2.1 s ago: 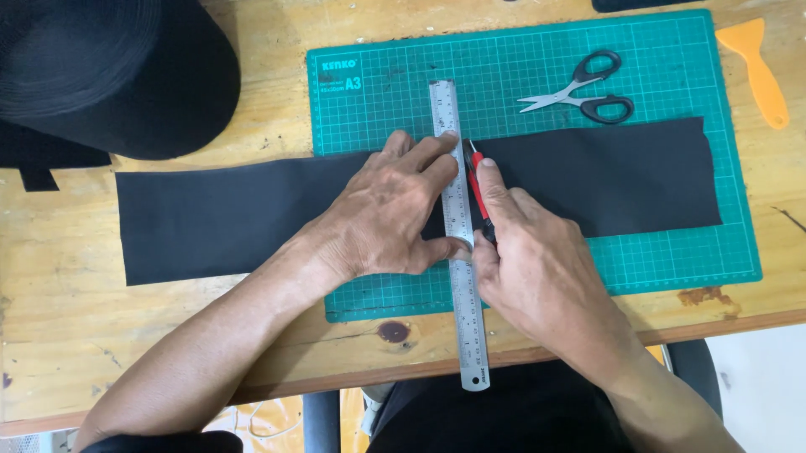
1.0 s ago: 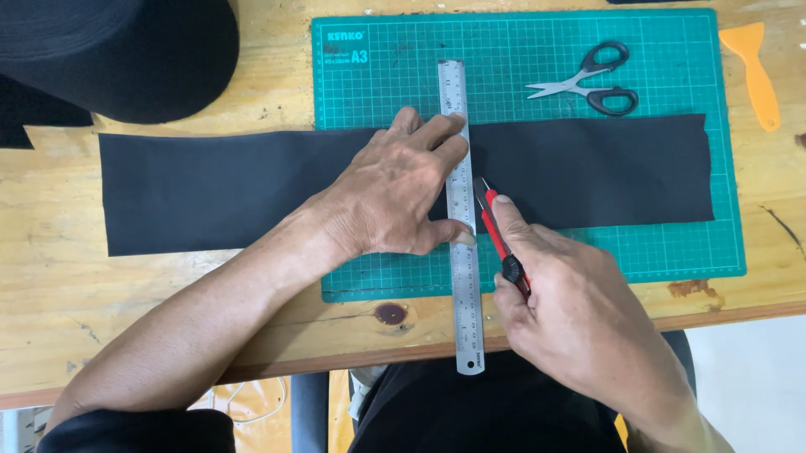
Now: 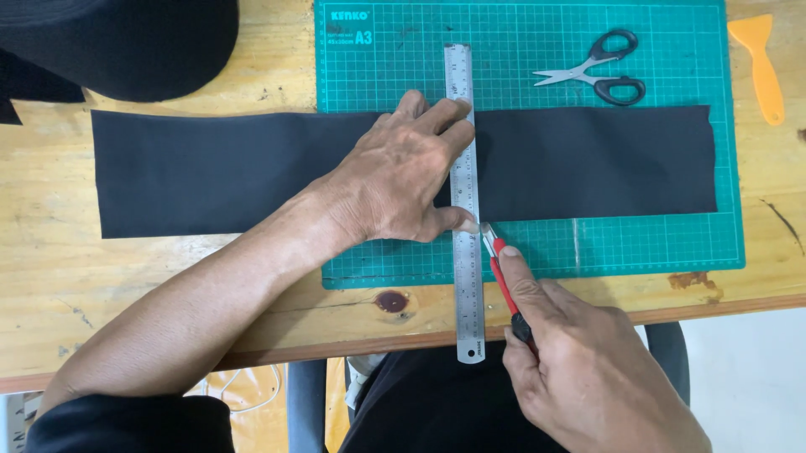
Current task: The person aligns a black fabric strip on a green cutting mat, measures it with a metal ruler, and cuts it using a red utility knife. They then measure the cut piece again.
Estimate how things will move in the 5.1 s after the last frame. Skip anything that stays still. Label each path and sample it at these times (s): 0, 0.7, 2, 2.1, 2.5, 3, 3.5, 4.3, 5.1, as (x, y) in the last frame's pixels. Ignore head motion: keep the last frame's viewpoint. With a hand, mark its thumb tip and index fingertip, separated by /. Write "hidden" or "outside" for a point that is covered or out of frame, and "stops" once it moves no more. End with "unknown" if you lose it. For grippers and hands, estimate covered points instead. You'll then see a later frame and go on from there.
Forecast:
metal ruler: (465, 201) (463, 206) (465, 204) (464, 204) (464, 205) (458, 204) (451, 182) (443, 159) (442, 154)
red utility knife: (509, 296) (517, 162) (507, 269) (507, 278) (556, 296) (600, 165) (607, 135) (602, 111) (606, 114)
long black fabric strip: (277, 170) (277, 170) (277, 170) (277, 170) (277, 170) (277, 170) (277, 170) (253, 153) (247, 149)
short black fabric piece: hidden hidden hidden hidden hidden (602, 160) (596, 160) (599, 173) (595, 175)
left hand: (467, 232)/(464, 140) (466, 232)/(461, 142) (467, 232)/(462, 141) (466, 232)/(460, 143) (467, 232)/(457, 148) (466, 230)/(446, 118) (449, 206)/(431, 123) (438, 183)/(430, 107) (433, 179)/(426, 113)
right hand: (515, 341)/(508, 240) (508, 194)/(519, 115) (511, 311)/(502, 219) (506, 322)/(504, 225) (557, 345)/(559, 236) (583, 188)/(616, 166) (591, 162)/(627, 138) (577, 139)/(615, 100) (582, 145)/(619, 101)

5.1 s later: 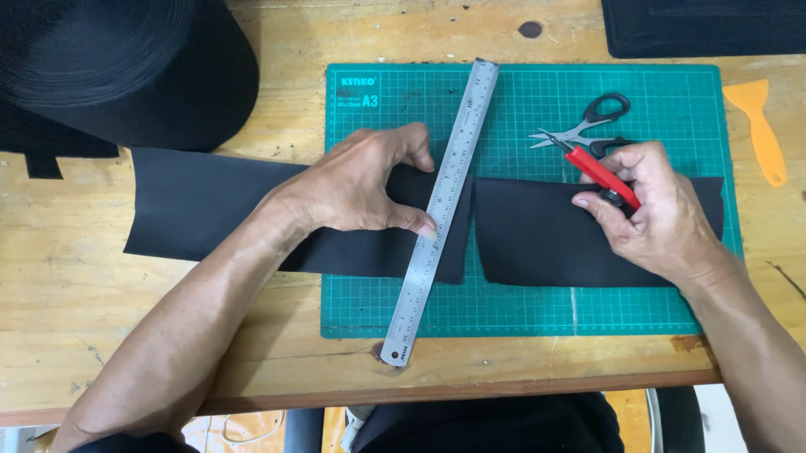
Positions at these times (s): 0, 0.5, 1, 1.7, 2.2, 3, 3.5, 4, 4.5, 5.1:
metal ruler: (441, 211) (449, 209) (452, 209) (460, 208) (458, 208) (463, 167) (493, 178) stops
red utility knife: (602, 176) (600, 178) (597, 182) (594, 185) (595, 188) (611, 171) (582, 164) (589, 170) (592, 157) (603, 152)
long black fabric strip: (258, 208) (263, 207) (261, 205) (267, 201) (267, 203) (273, 189) (311, 197) stops
short black fabric piece: (592, 234) (592, 236) (592, 240) (591, 243) (593, 244) (600, 224) (587, 219) (590, 218) (599, 215) (605, 205)
left hand: (430, 237)/(425, 175) (429, 237)/(423, 177) (426, 238)/(419, 183) (424, 239)/(417, 189) (423, 242)/(415, 194) (445, 153)/(425, 90) (480, 172)/(481, 143) (456, 141)/(457, 155) (574, 299)/(564, 283) (718, 410)/(688, 327)
right hand: (578, 204)/(614, 165) (578, 204)/(614, 166) (579, 207)/(611, 168) (579, 211)/(611, 170) (580, 214)/(613, 170) (593, 190)/(639, 160) (584, 181)/(612, 159) (580, 191)/(619, 164) (585, 179)/(624, 151) (607, 173)/(649, 149)

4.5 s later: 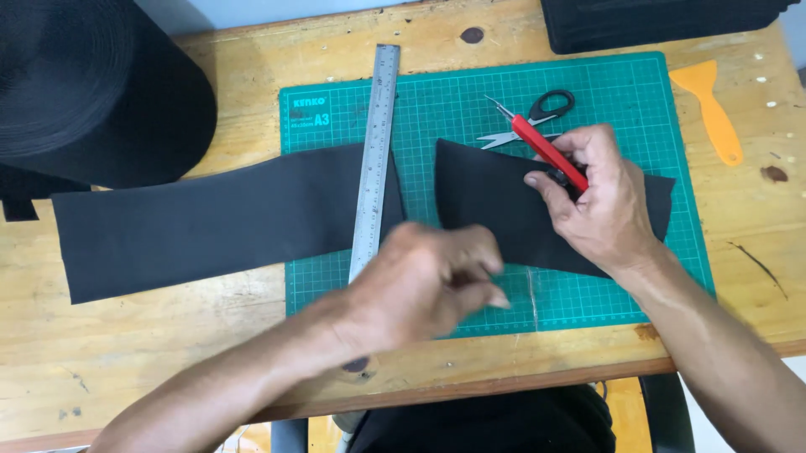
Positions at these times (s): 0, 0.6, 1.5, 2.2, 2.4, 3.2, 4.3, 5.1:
metal ruler: (373, 182) (373, 182) (373, 182) (373, 182) (373, 182) (340, 192) (291, 124) (320, 137)
red utility knife: (549, 154) (562, 147) (613, 75) (605, 105) (614, 104) stops
long black fabric strip: (233, 223) (233, 223) (233, 223) (233, 223) (233, 223) (233, 223) (123, 244) (153, 237)
short black fabric piece: (544, 211) (546, 202) (448, 120) (453, 136) (459, 130) (545, 119) (542, 164) (490, 219)
left hand: (506, 297)/(492, 283) (624, 397)/(610, 317) (395, 82)/(348, 120) (402, 90)/(359, 129) (399, 90)/(350, 128) (365, 164)/(356, 97) (325, 130)/(310, 82) (345, 133)/(342, 96)
right hand: (528, 177)/(561, 148) (545, 170)/(581, 144) (605, 90)/(625, 62) (587, 108)/(607, 90) (542, 179)/(538, 150) (640, 115)/(620, 102) (628, 128)/(618, 125) (561, 167)/(552, 149)

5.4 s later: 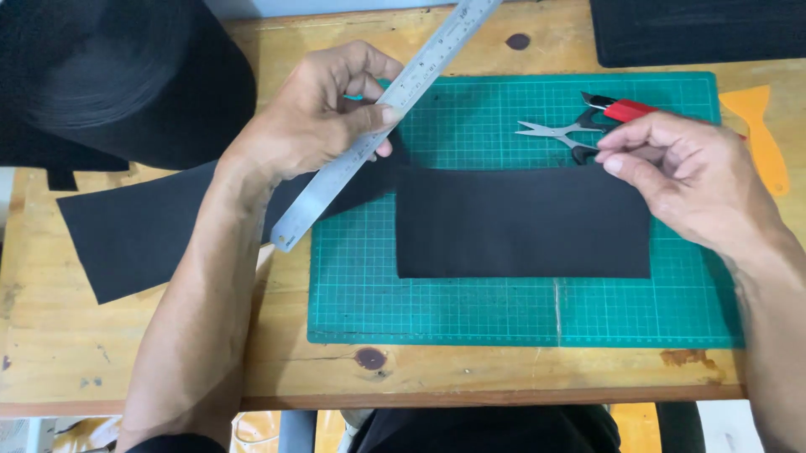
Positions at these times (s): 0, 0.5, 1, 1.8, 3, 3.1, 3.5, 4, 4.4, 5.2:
metal ruler: (385, 113) (391, 140) (379, 146) hidden (452, 56) stops
long black fabric strip: (195, 220) (220, 213) (236, 208) stops
short black fabric piece: (523, 221) (519, 222) (540, 59) (504, 152) (524, 124) (529, 127) (527, 132) (526, 133) (523, 145) (540, 127)
left hand: (400, 113)/(404, 88) (393, 129)/(403, 121) (429, 151)/(404, 74) (452, 93)/(449, 74) (458, 135)/(457, 115) (460, 137)/(461, 117) (473, 142)/(466, 131) (466, 113)/(462, 129) (471, 123)/(449, 141) (475, 135)/(473, 106)
right hand: (605, 161)/(598, 148) (608, 182)/(598, 147) (654, 121)/(674, 93) (569, 167)/(567, 145) (594, 149)/(580, 127) (586, 157)/(583, 127) (580, 172)/(581, 126) (599, 155)/(585, 120) (587, 164)/(579, 124) (595, 158)/(603, 120)

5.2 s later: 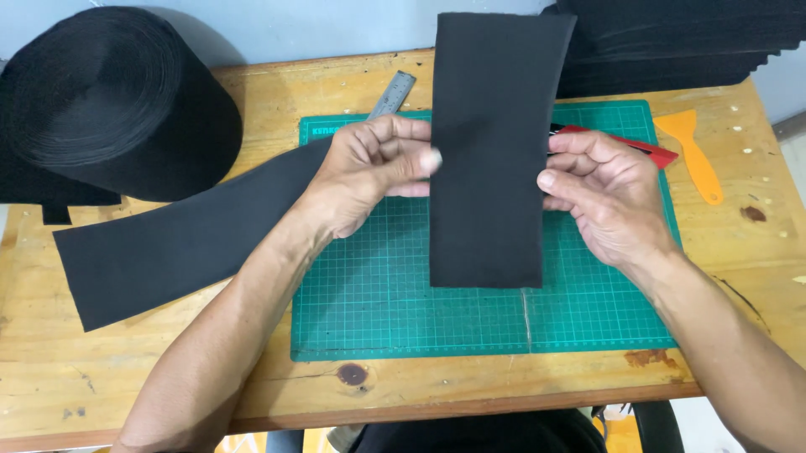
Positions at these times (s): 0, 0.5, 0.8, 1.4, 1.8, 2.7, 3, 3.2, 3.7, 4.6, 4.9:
short black fabric piece: (492, 154) (491, 150) (489, 159) (497, 178) (497, 184) (497, 149) (500, 146) (511, 124) (507, 117) (493, 216) (502, 226)
left hand: (435, 162)/(433, 137) (422, 148)/(433, 136) (434, 167)/(428, 144) (442, 180)/(440, 154) (440, 185)/(443, 159) (440, 161)/(435, 138) (433, 152)/(434, 139) (461, 207)/(451, 179) (446, 188)/(447, 169) (434, 172)/(443, 179) (446, 182)/(445, 175)
right hand: (543, 178)/(548, 145) (547, 176)/(550, 143) (546, 180)/(548, 149) (553, 167)/(552, 158) (561, 143)/(550, 155) (540, 178)/(537, 148) (540, 181)/(538, 155) (545, 172)/(551, 151) (555, 164)/(548, 147) (545, 184)/(550, 190) (558, 175)/(554, 175)

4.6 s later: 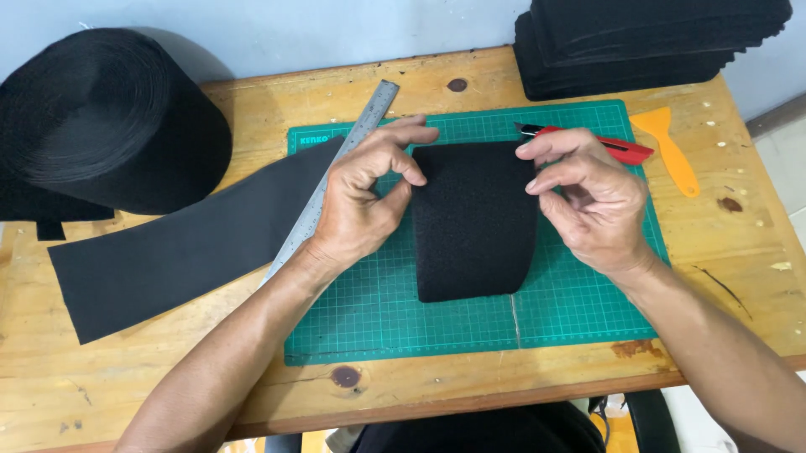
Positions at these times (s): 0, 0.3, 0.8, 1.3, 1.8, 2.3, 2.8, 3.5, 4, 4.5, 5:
metal ruler: (326, 186) (326, 186) (326, 186) (326, 186) (326, 186) (326, 186) (326, 186) (325, 191) (303, 162) (351, 268) (344, 274)
short black fabric piece: (475, 216) (484, 226) (461, 201) (446, 197) (455, 180) (455, 171) (455, 177) (462, 176) (461, 179) (457, 179) (454, 180)
left hand: (417, 176)/(424, 182) (429, 186)/(426, 179) (401, 129)/(410, 120) (376, 131)/(388, 133) (420, 158)/(422, 141) (394, 132)/(418, 141) (367, 156)/(351, 144) (338, 197)/(322, 163) (307, 173)/(305, 171) (368, 271)/(346, 266) (398, 282)/(399, 254)
right hand: (523, 184)/(527, 189) (535, 175)/(531, 174) (509, 198)/(518, 210) (503, 194)/(496, 209) (511, 179)/(502, 189) (506, 197)/(508, 186) (504, 197)/(507, 180) (504, 198)/(507, 179) (503, 202)/(505, 181) (499, 208)/(503, 183) (496, 208)/(502, 173)

